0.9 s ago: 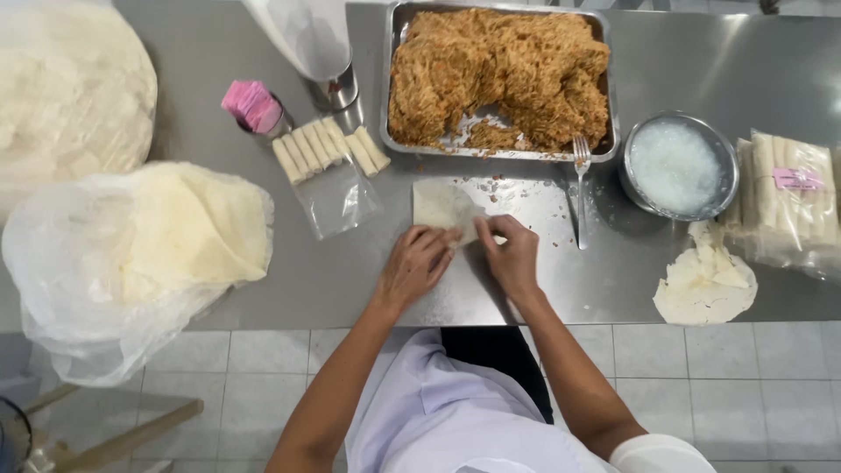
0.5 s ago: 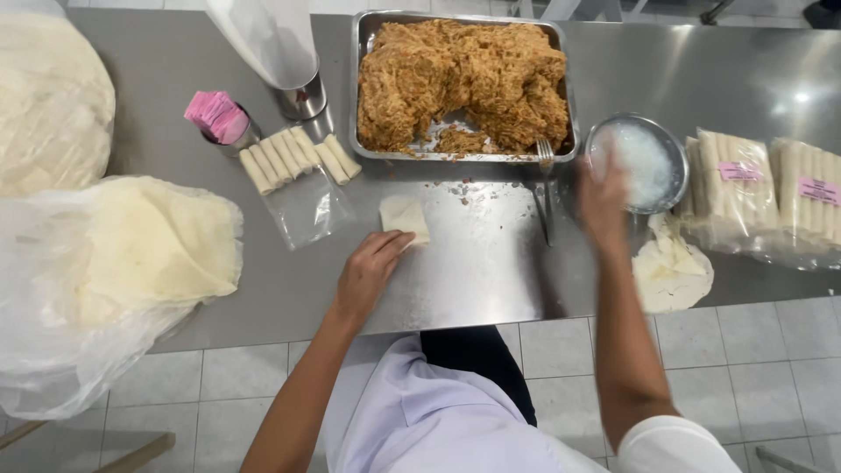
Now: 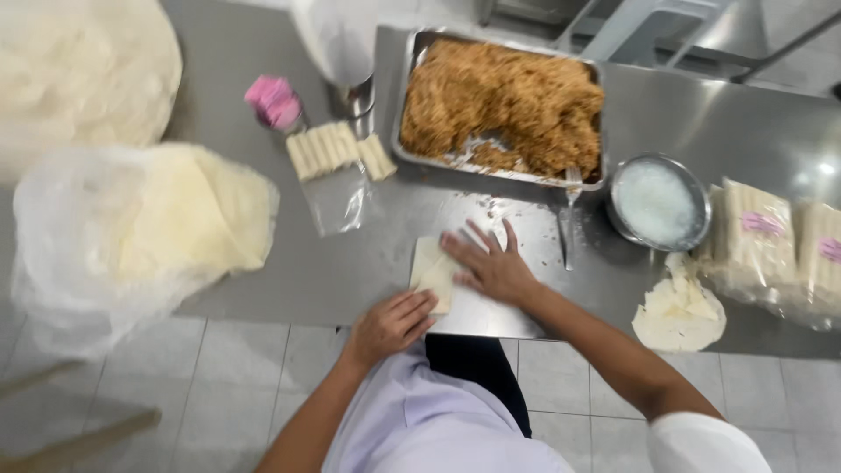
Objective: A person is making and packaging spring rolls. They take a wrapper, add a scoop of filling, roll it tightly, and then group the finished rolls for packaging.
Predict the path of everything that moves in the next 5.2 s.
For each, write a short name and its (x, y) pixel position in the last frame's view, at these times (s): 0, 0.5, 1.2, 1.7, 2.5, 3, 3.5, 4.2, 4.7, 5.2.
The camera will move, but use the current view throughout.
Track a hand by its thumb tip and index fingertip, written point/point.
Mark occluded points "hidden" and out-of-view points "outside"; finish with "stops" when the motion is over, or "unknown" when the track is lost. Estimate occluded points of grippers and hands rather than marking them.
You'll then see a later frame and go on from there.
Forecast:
spring roll (folded wrapper with filling): (432, 273) (430, 275) (436, 255) (431, 263) (425, 205) (379, 159) stops
stack of round wrappers: (200, 214) (200, 214) (200, 214) (200, 214) (200, 214) (154, 213) (466, 290) (480, 264) (306, 210) (244, 214)
single thin round wrapper: hidden hidden hidden hidden hidden hidden hidden (442, 300) (507, 254) (436, 198)
left hand: (434, 321)/(437, 304) (425, 316)/(432, 306) (436, 284)/(431, 278) (433, 272)/(428, 268) (305, 199)/(304, 203) (180, 224)/(165, 216) (402, 271)/(420, 266) (417, 290)/(413, 282) (292, 193)/(249, 173) (408, 239)/(416, 229)
right hand: (461, 272)/(449, 237) (433, 271)/(424, 238) (454, 284)/(450, 280) (446, 272)/(444, 272) (429, 212)/(428, 207) (334, 217)/(344, 184) (477, 246)/(502, 219) (467, 289)/(465, 283) (523, 244)/(503, 251) (478, 220)/(480, 211)

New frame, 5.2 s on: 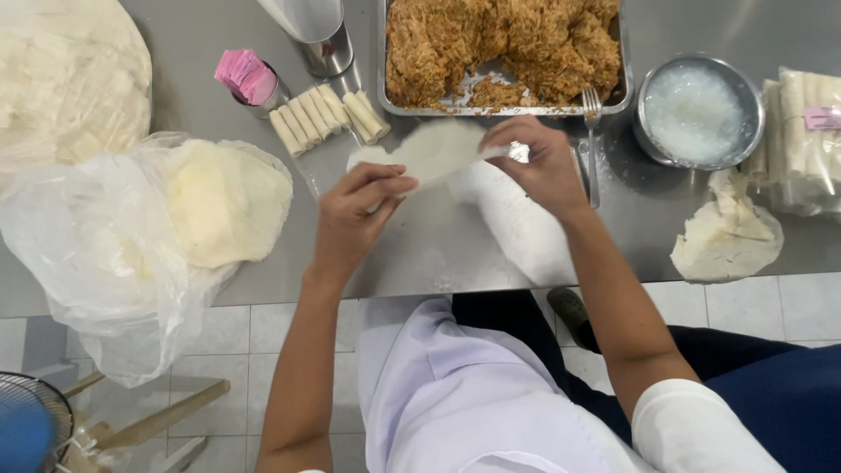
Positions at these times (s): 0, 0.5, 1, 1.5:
single thin round wrapper: (434, 155) (438, 222) (434, 208) (434, 208)
metal fork: (593, 145) (557, 124) (511, 88) (506, 218)
scoop of orange filling: hidden hidden (478, 78) (450, 238)
left hand: (408, 205)/(414, 194) (444, 210)/(451, 191) (462, 202)/(446, 170) (451, 277)/(451, 270)
right hand: (484, 173)/(484, 163) (578, 150)/(570, 128) (513, 98)/(501, 87) (510, 231)/(500, 224)

